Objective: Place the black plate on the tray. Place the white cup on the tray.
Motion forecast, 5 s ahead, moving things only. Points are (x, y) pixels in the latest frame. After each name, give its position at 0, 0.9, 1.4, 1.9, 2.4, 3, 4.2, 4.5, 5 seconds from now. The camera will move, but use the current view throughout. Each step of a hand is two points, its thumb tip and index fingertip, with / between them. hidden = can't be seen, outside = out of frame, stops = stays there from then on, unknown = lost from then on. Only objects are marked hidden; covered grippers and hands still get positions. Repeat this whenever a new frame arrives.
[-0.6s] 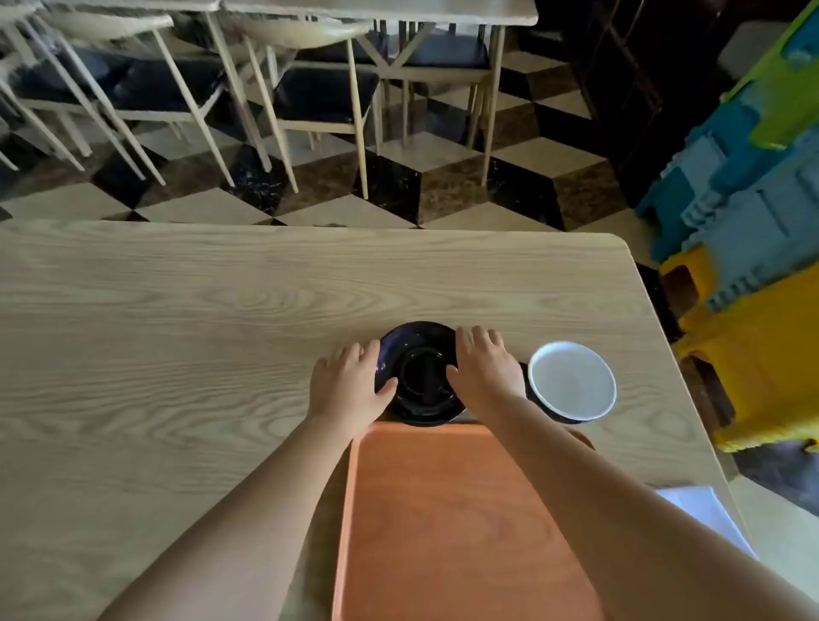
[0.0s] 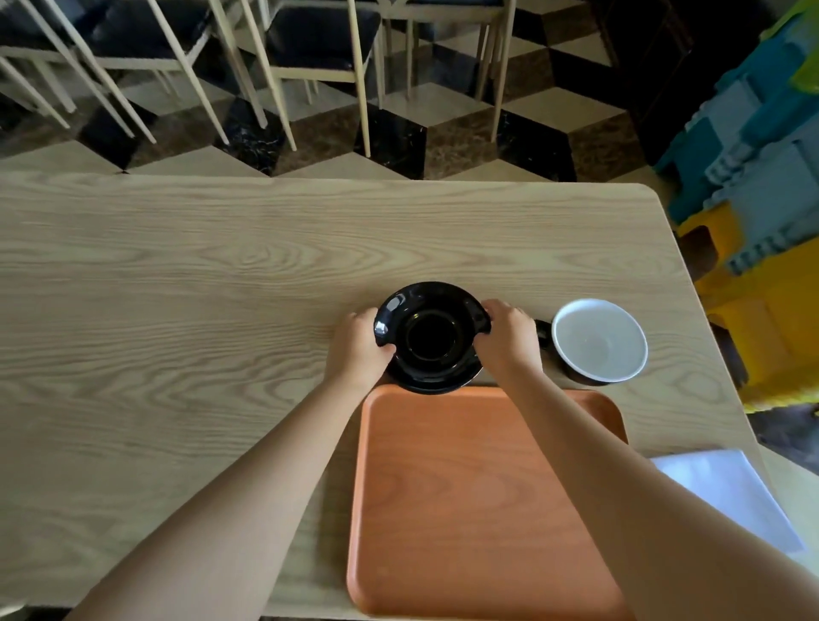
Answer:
black plate: (431, 337) (421, 445) (421, 447) stops
black and white cup: (598, 342) (598, 342) (598, 342) (598, 342) (598, 342) (599, 336) (583, 417) stops
left hand: (387, 347)/(386, 331) (353, 444)/(368, 409) (357, 444)/(365, 411) (374, 414)/(374, 403) (556, 371)/(560, 313) (552, 382)/(554, 335) (545, 462)/(532, 421) (554, 464)/(534, 415) (717, 609)/(692, 537)
right hand: (491, 335)/(479, 316) (490, 453)/(472, 422) (491, 450)/(472, 420) (501, 438)/(492, 413) (608, 395)/(622, 341) (618, 391)/(628, 339) (609, 467)/(625, 385) (615, 472)/(631, 397) (739, 542)/(759, 487)

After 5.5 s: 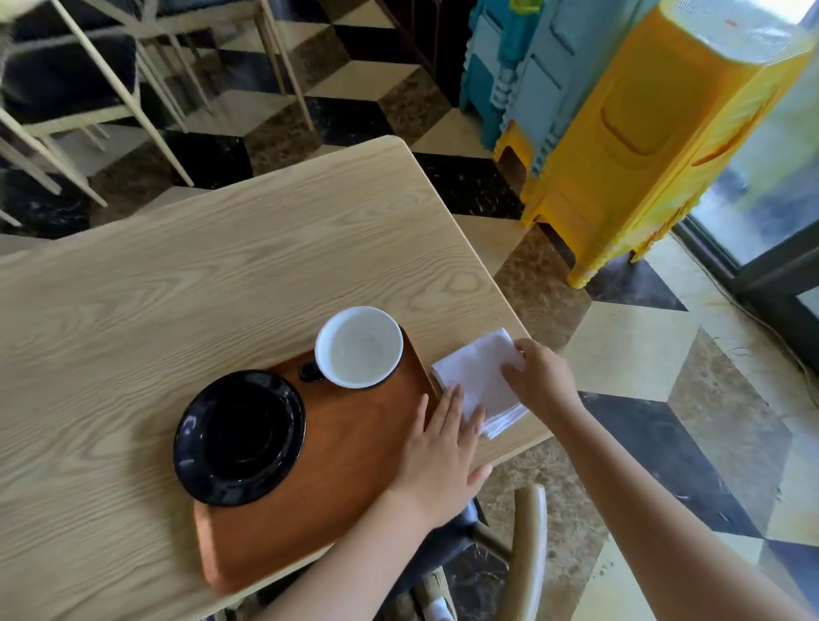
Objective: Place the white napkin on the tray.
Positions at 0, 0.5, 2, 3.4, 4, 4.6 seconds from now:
black plate: (239, 437) (239, 437) (239, 437) (251, 469) stops
folded white napkin: (484, 380) (446, 407) (392, 450) stops
left hand: (483, 459)/(464, 409) (425, 435)/(397, 398) (285, 502)/(282, 471) (241, 549)/(239, 533) (325, 357)/(314, 350) (307, 371)/(309, 354)
right hand: (509, 362)/(511, 352) (471, 389)/(464, 383) (330, 474)/(314, 441) (309, 501)/(309, 494) (398, 334)/(398, 321) (390, 350)/(383, 350)

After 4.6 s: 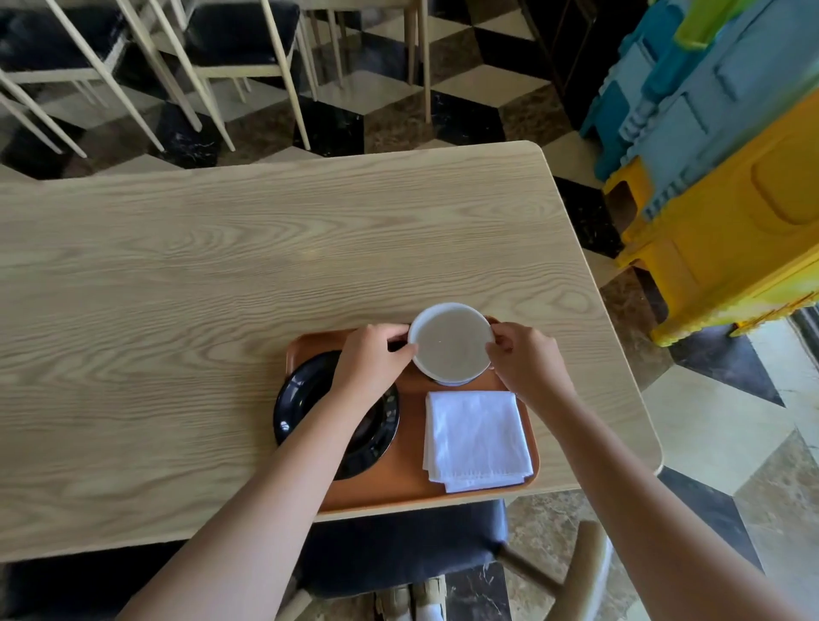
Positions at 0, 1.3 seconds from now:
left hand: (413, 340)/(415, 326) (458, 473)/(456, 435)
right hand: (494, 345)/(485, 342) (481, 455)/(477, 419)

